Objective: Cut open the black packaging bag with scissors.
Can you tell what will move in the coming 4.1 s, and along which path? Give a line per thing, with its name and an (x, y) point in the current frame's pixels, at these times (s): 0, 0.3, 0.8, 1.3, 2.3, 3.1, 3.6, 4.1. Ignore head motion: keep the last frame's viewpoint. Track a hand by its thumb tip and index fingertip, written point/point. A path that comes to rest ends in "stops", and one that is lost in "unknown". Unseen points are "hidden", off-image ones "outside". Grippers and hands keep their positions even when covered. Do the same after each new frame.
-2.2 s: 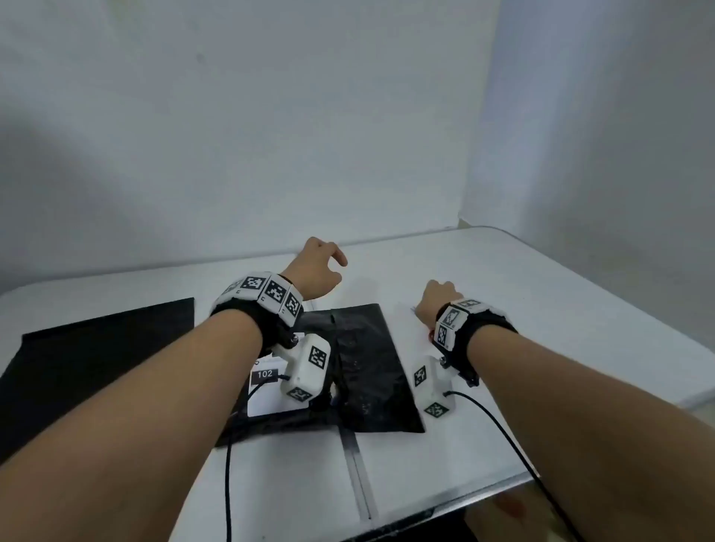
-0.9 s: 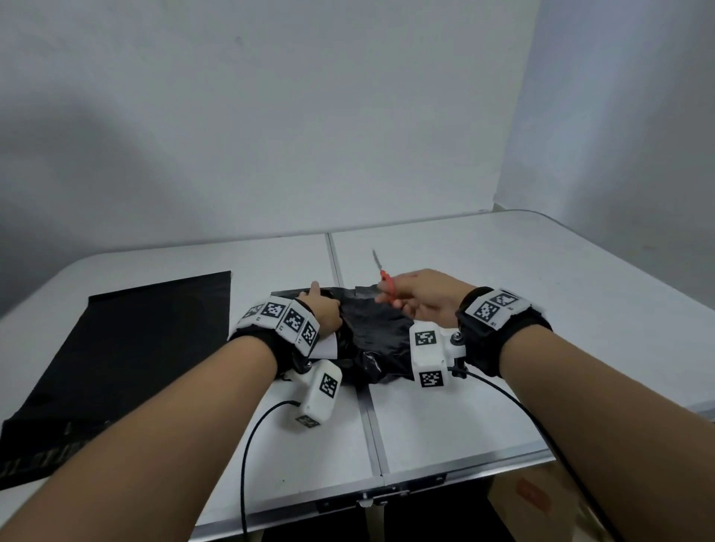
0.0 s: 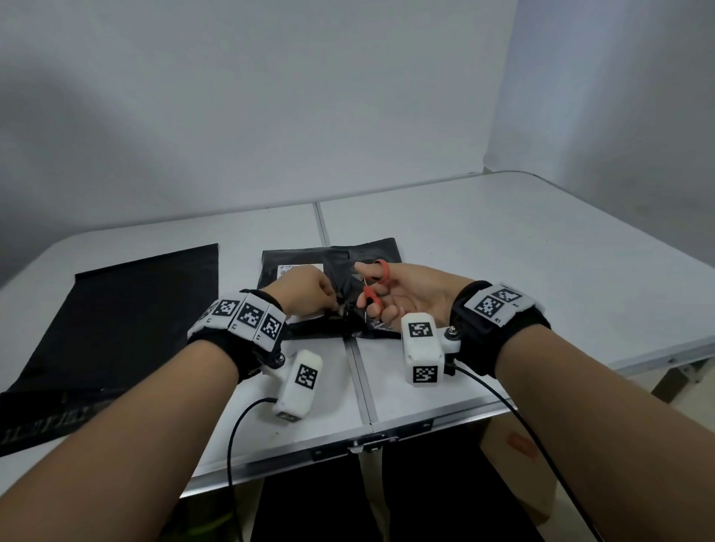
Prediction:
red-handled scissors: (368, 287) (376, 282) (362, 275) (355, 272) (351, 269) (341, 258) (346, 260) (337, 251)
crumpled black packaging bag: (335, 285) (337, 277) (335, 278) (330, 279) (332, 278) (320, 278) stops
white shipping label: (296, 273) (290, 269) (307, 300) (300, 303) (298, 288) (285, 284) stops
left hand: (334, 303)/(330, 305) (355, 273)/(350, 278) (347, 273)/(345, 275) (342, 277)/(340, 277) (317, 259)/(314, 258) (316, 248)/(322, 249) (312, 246)/(322, 245) (310, 243)/(319, 244)
right hand: (355, 268)/(362, 306) (360, 266)/(368, 306) (346, 259)/(355, 291) (341, 253)/(350, 285) (338, 253)/(345, 290) (330, 239)/(334, 273) (339, 244)/(343, 280) (325, 237)/(332, 266)

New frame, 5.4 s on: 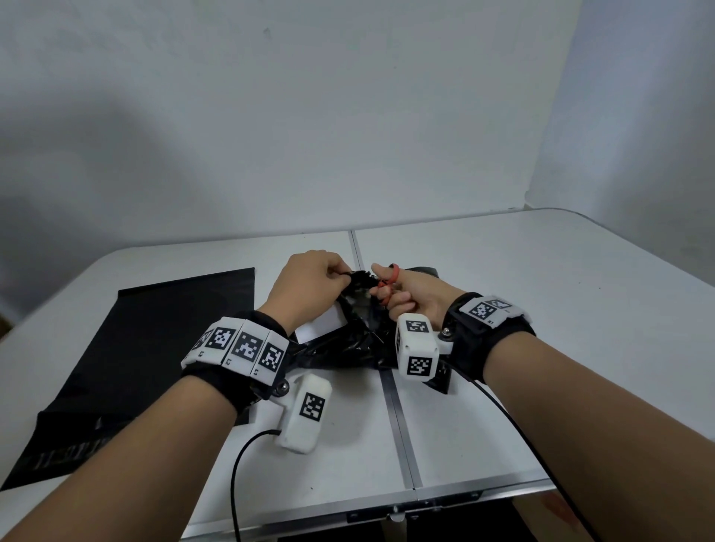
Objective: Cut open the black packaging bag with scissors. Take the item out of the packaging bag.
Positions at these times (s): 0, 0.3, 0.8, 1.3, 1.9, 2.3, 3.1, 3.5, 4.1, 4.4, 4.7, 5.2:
red-handled scissors: (383, 280) (423, 262) (472, 278) (474, 288) hidden hidden hidden hidden hidden hidden hidden hidden
crumpled black packaging bag: (361, 330) (372, 325) (392, 326) (397, 328) (384, 330) (395, 324) (391, 317) (385, 314) (369, 314) (381, 324) (384, 325) (367, 314)
white shipping label: (320, 326) (326, 312) (368, 301) (382, 297) (360, 308) hidden hidden (359, 319) (347, 306) (353, 297) (353, 299) (338, 294)
bunch of blue and white packets: hidden (398, 298) (398, 298) (398, 298) (398, 298) (398, 298) (398, 298) (398, 298) (389, 293) (391, 307) (395, 319) (394, 275)
left hand: (344, 273)/(351, 273) (339, 262)/(345, 263) (368, 262)/(372, 263) (377, 263)/(379, 263) (354, 273)/(373, 272) (356, 291)/(362, 293) (358, 303)/(360, 312) (370, 300)/(379, 283) (333, 305)/(321, 263) (334, 289)/(345, 283) (333, 272)/(342, 277) (309, 288)/(318, 289)
right hand: (374, 265)/(380, 288) (411, 245)/(414, 267) (471, 290)/(488, 291) (474, 296)/(492, 294) (410, 302)/(388, 308) (443, 303)/(450, 310) (427, 301)/(440, 312) (405, 290)/(419, 303) (394, 292)/(412, 292) (377, 288)/(380, 289) (394, 280)/(380, 285) (385, 255)/(400, 253)

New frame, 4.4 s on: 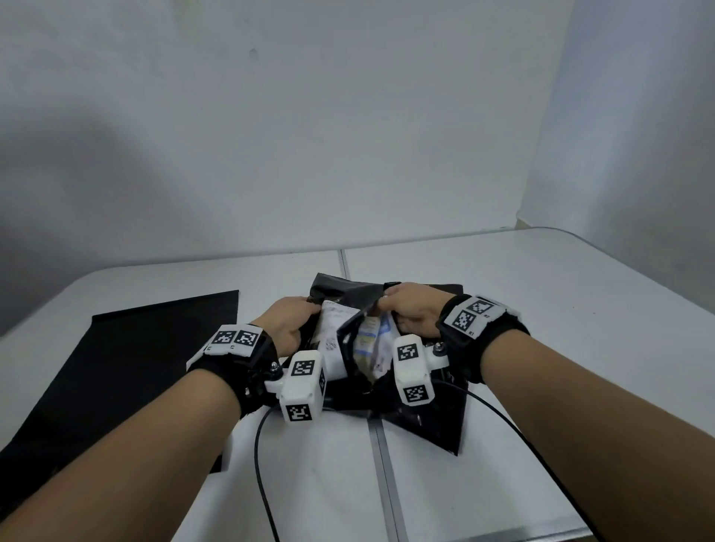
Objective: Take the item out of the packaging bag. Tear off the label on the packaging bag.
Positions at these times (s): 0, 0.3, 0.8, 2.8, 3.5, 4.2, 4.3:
crumpled black packaging bag: (369, 352) (372, 353) (354, 341) stops
white shipping label: (333, 335) (333, 338) (318, 330) (322, 358) stops
bunch of blue and white packets: (375, 344) (379, 354) (376, 311) (531, 297) stops
left hand: (319, 315)/(331, 310) (318, 298)/(328, 303) (293, 314)/(303, 316) (313, 340)/(329, 329) (322, 360)/(327, 337) (351, 372)/(345, 365) (355, 371)/(345, 363)
right hand: (364, 316)/(367, 317) (382, 306)/(367, 311) (371, 283)/(386, 281) (487, 280)/(479, 270) (360, 360)/(375, 363) (366, 381)/(376, 372) (365, 379)/(372, 375)

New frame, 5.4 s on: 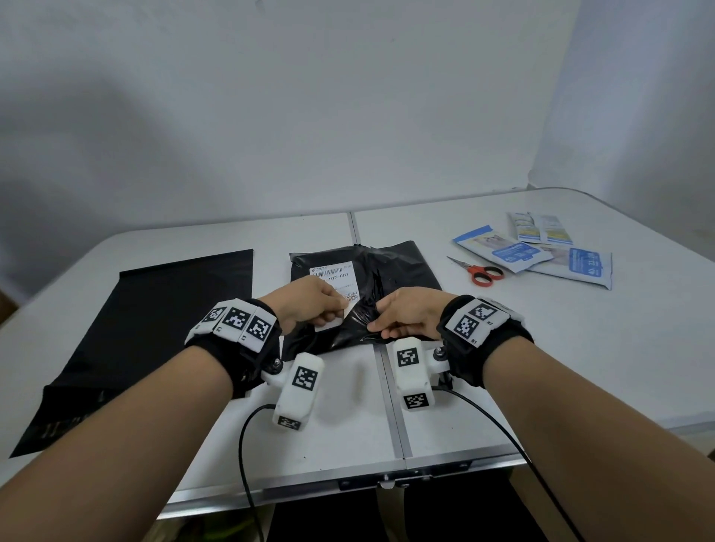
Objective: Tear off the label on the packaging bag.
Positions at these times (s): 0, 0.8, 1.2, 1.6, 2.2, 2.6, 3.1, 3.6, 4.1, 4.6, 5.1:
crumpled black packaging bag: (363, 294) (366, 283) (369, 280) (370, 278) (375, 282) (374, 277) (351, 283) (358, 283) (350, 286) (344, 287) (339, 284)
white shipping label: (336, 291) (353, 285) (358, 285) (352, 281) (364, 289) (365, 283) (371, 293) (381, 295) (359, 301) (348, 303) (348, 304)
left hand: (346, 302)/(343, 312) (362, 286)/(365, 296) (377, 280)/(377, 297) (390, 307)/(373, 312) (372, 305)/(366, 304) (366, 298)/(361, 299) (369, 298)/(375, 307) (378, 296)/(379, 310) (351, 297)/(347, 305) (344, 299)/(340, 301) (349, 272)/(352, 303)
right hand: (368, 329)/(371, 321) (407, 285)/(396, 269) (396, 309)/(384, 307) (400, 308)/(383, 305) (379, 315)/(384, 303) (381, 317)/(386, 302) (404, 279)/(381, 282) (404, 305)/(386, 294) (405, 307)/(384, 293) (392, 307)/(386, 299) (372, 321)/(366, 314)

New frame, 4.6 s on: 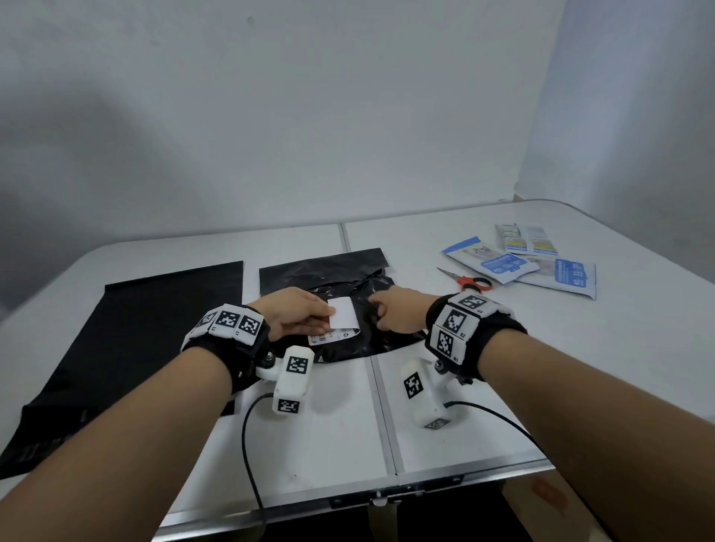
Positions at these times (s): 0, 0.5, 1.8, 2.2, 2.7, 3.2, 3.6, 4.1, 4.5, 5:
crumpled black packaging bag: (335, 300) (330, 295) (328, 301) (330, 302) (353, 281) (357, 285) stops
white shipping label: (340, 317) (341, 320) (324, 319) (304, 320) (342, 296) (344, 306) (331, 303) (307, 305) (279, 274) (317, 230)
left hand: (335, 312)/(331, 314) (340, 285)/(344, 315) (304, 310)/(300, 321) (279, 313)/(276, 323) (318, 296)/(320, 304) (320, 300)/(322, 305) (303, 301)/(303, 311) (268, 304)/(265, 315) (237, 268)/(237, 282) (283, 218)/(274, 238)
right hand: (383, 319)/(377, 310) (364, 334)/(357, 326) (359, 332)/(365, 305) (360, 329)/(369, 306) (395, 294)/(391, 264) (380, 310)/(382, 313) (380, 311)/(379, 303) (377, 308)/(377, 298) (371, 295)/(377, 289) (385, 282)/(375, 277)

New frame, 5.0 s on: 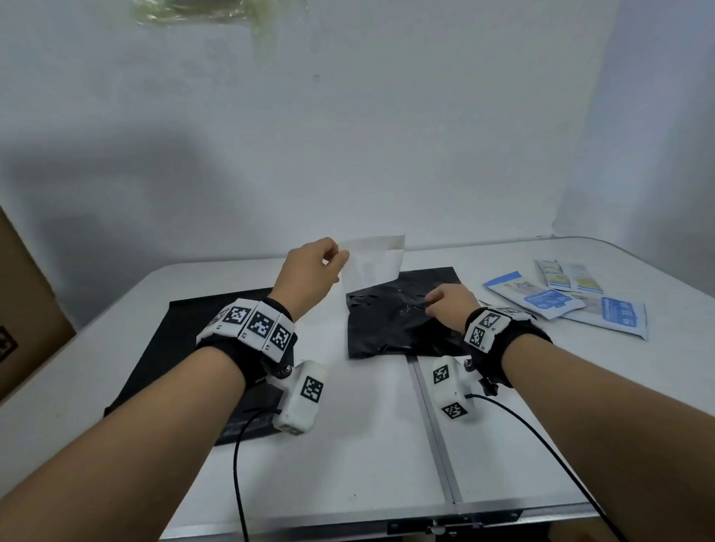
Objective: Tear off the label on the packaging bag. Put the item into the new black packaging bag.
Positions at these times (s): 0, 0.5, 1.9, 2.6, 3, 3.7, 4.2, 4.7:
crumpled black packaging bag: (404, 314) (431, 315) (431, 315) (414, 313) (395, 293) (405, 271) (417, 269) (417, 269)
white shipping label: (370, 259) (452, 269) (629, 348) stops
flat black packaging bag: (201, 363) (201, 363) (201, 363) (201, 363) (201, 363) (259, 355) (361, 363) (361, 358)
left hand: (344, 248)/(335, 265) (449, 251)/(437, 255) (615, 381)/(632, 378) (333, 306)/(342, 308) (302, 313)/(305, 306) (301, 318)/(291, 323) (333, 308)/(327, 294) (295, 331)/(311, 307)
right hand: (430, 311)/(420, 306) (484, 235)/(468, 266) (682, 319)/(693, 306) (453, 346)/(451, 304) (435, 304)/(433, 303) (442, 268)/(445, 258) (407, 307)/(404, 312) (398, 304)/(400, 298)

